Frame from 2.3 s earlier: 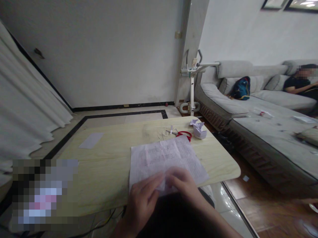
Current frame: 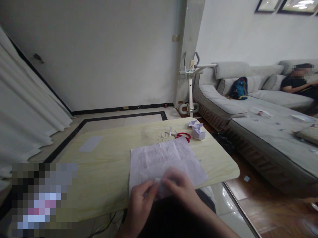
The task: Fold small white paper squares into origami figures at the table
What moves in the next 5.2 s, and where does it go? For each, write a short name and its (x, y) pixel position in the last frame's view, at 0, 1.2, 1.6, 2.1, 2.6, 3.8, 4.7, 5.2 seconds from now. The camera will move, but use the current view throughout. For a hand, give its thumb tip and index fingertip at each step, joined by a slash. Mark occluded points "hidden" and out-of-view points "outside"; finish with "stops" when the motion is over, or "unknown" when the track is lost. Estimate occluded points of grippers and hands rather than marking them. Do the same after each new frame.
small folded white paper square: (160, 183) (163, 187) (165, 185) (164, 186) (163, 186) (161, 185) (163, 183) (173, 173)
left hand: (159, 183)/(159, 196) (159, 191)/(161, 193) (158, 192)/(157, 204) (158, 192)/(157, 206) (157, 191)/(159, 201) (158, 185)/(159, 198) (138, 214)/(141, 216) (129, 212)/(133, 212)
right hand: (162, 180)/(165, 185) (163, 177)/(167, 186) (163, 181)/(166, 189) (161, 182)/(166, 192) (162, 179)/(167, 190) (160, 179)/(163, 187) (164, 180)/(167, 187) (169, 173)/(173, 178)

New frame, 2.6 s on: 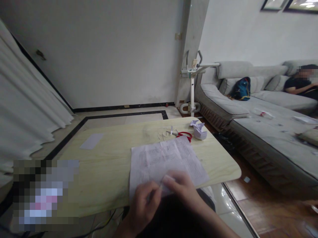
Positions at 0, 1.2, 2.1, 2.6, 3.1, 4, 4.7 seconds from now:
small folded white paper square: (164, 185) (162, 184) (164, 182) (174, 172) (182, 164) (186, 162) (170, 195)
left hand: (158, 189)/(159, 199) (158, 184)/(159, 197) (138, 211)/(141, 214) (130, 210)/(133, 209) outside (145, 152)/(169, 155) unknown
right hand: (163, 178)/(168, 188) (161, 178)/(164, 186) (165, 179)/(168, 185) (170, 172)/(174, 177) (181, 164)/(182, 168) (186, 159)/(187, 164) (173, 189)/(171, 191)

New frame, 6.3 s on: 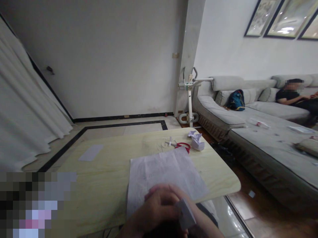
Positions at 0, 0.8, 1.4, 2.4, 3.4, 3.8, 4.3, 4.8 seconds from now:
small folded white paper square: hidden (167, 189) (170, 196) (166, 199) (165, 200) (167, 199) (168, 205) (172, 213)
right hand: (163, 191)/(153, 193) (167, 185)/(171, 193) (168, 186)/(174, 194) (166, 195)/(172, 202) (167, 192)/(172, 200) (170, 192)/(176, 205) (171, 196)/(178, 209) (171, 198)/(177, 208)

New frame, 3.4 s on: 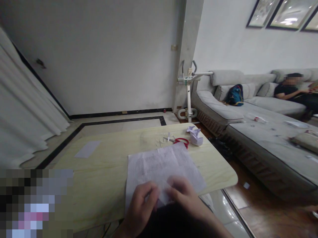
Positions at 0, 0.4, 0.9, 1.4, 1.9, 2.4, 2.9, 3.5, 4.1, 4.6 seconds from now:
small folded white paper square: (163, 195) (165, 194) (165, 200) (170, 208) (170, 214) (170, 216) (167, 205) (163, 195) (161, 195) (159, 191)
left hand: (157, 188)/(158, 199) (157, 191)/(157, 196) (158, 196)/(159, 199) (163, 203)/(161, 208) (164, 205)/(165, 204) (165, 206)/(163, 210) (162, 198)/(160, 202) (157, 190)/(154, 209) (154, 188)/(156, 195) (152, 181)/(151, 193)
right hand: (165, 187)/(170, 195) (167, 188)/(174, 200) (169, 192)/(176, 204) (169, 193)/(175, 203) (165, 197)/(171, 208) (166, 199)/(170, 210) (166, 190)/(173, 201) (167, 188)/(172, 196) (163, 190)/(169, 196) (163, 188)/(167, 194)

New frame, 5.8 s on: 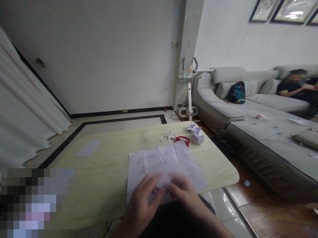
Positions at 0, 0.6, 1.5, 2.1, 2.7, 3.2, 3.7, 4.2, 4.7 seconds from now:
left hand: (161, 187)/(165, 176) (159, 185)/(162, 176) (158, 180)/(161, 177) (161, 186)/(165, 189) (164, 185)/(167, 185) (165, 185)/(168, 188) (167, 185)/(170, 188) (166, 186)/(169, 194) (163, 184)/(166, 193)
right hand: (165, 183)/(166, 187) (166, 185)/(166, 189) (165, 182)/(164, 182) (164, 183)/(162, 184) (165, 181)/(164, 186) (166, 180)/(167, 186) (167, 181)/(168, 187) (167, 181)/(168, 187) (169, 178)/(174, 186)

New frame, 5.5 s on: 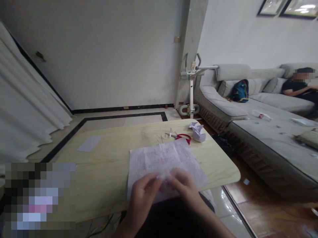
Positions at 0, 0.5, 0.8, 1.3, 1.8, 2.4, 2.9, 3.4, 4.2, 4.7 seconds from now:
small folded white paper square: (163, 178) (164, 180) (162, 179) (162, 181) (161, 181) (156, 185) (163, 179) (162, 178) (162, 181) (163, 184)
left hand: (161, 178)/(164, 178) (158, 177)/(161, 187) (155, 176)/(157, 182) (154, 176)/(156, 186) (154, 178)/(155, 187) (153, 178)/(151, 186) (159, 177)/(159, 178) (158, 175)/(159, 178) (159, 176)/(157, 184) (159, 182)/(155, 195)
right hand: (167, 176)/(169, 186) (166, 180)/(169, 186) (166, 179)/(168, 187) (167, 182)/(161, 179) (167, 182)/(157, 175) (163, 184)/(153, 179) (165, 176)/(171, 189) (164, 176)/(166, 188) (165, 176)/(169, 191) (166, 177)/(171, 190)

